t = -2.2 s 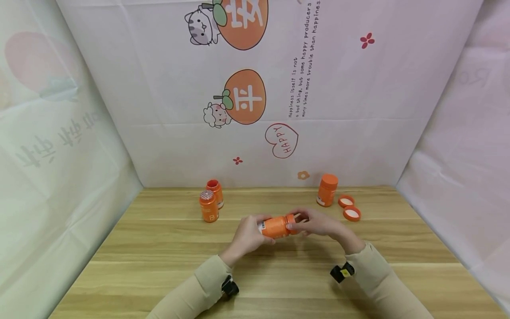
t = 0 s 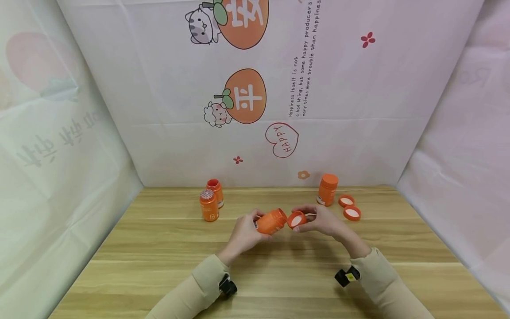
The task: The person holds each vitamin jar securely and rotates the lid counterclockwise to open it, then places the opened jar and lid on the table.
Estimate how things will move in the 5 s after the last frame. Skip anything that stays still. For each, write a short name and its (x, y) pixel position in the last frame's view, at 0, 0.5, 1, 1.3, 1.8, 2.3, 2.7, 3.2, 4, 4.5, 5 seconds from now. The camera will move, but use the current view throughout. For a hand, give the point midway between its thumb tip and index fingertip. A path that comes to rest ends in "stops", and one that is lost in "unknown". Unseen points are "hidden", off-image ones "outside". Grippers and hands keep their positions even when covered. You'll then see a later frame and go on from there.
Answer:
orange vitamin jar: (270, 222) (265, 220) (259, 218) (255, 217) (248, 216) (240, 216) (234, 217) (226, 218) (216, 220) (210, 220) (206, 221)
orange lid with white liner: (296, 220) (299, 219) (302, 219) (304, 220) (309, 221) (314, 223) (320, 223) (328, 224) (338, 226) (344, 226) (350, 227)
left hand: (275, 228) (271, 226) (264, 223) (261, 222) (255, 221) (247, 220) (240, 220) (233, 217) (223, 221) (217, 222) (212, 221)
right hand: (299, 220) (301, 219) (304, 218) (307, 219) (312, 221) (316, 221) (321, 222) (330, 224) (342, 225) (349, 225) (355, 226)

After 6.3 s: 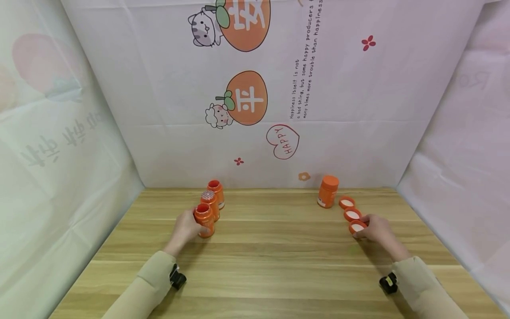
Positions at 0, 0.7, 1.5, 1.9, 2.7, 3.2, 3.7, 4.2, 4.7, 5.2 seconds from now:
left hand: (210, 221) (210, 221) (212, 219) (211, 220) (202, 233) (206, 240) (215, 244) (226, 245) (241, 239) (251, 232)
right hand: (363, 229) (366, 230) (368, 229) (369, 229) (371, 241) (369, 245) (356, 243) (345, 239) (336, 235) (332, 230)

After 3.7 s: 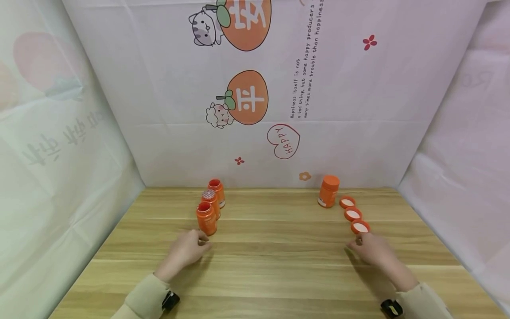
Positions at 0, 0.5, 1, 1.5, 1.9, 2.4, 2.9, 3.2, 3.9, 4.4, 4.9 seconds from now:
left hand: (215, 244) (226, 244) (241, 239) (251, 231) (262, 227) (272, 221) (282, 213) (287, 211) (298, 204) (305, 201) (312, 200)
right hand: (356, 243) (346, 239) (336, 235) (332, 230) (331, 226) (331, 223) (331, 222) stops

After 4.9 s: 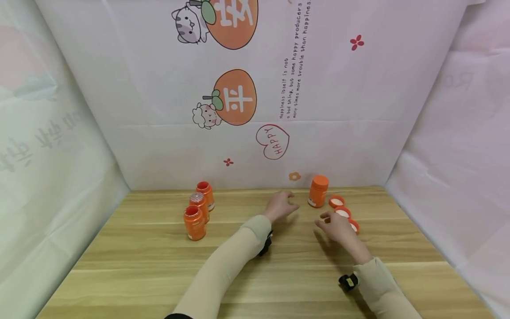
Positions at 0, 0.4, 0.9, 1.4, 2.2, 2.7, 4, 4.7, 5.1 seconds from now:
capped orange vitamin jar: (318, 191) (318, 191) (318, 191) (318, 191) (318, 192) (318, 192) (309, 197) (298, 197) (293, 198)
left hand: (302, 200) (306, 199) (311, 198) (317, 197) (322, 195) (323, 195) (314, 201) (302, 202) (296, 203)

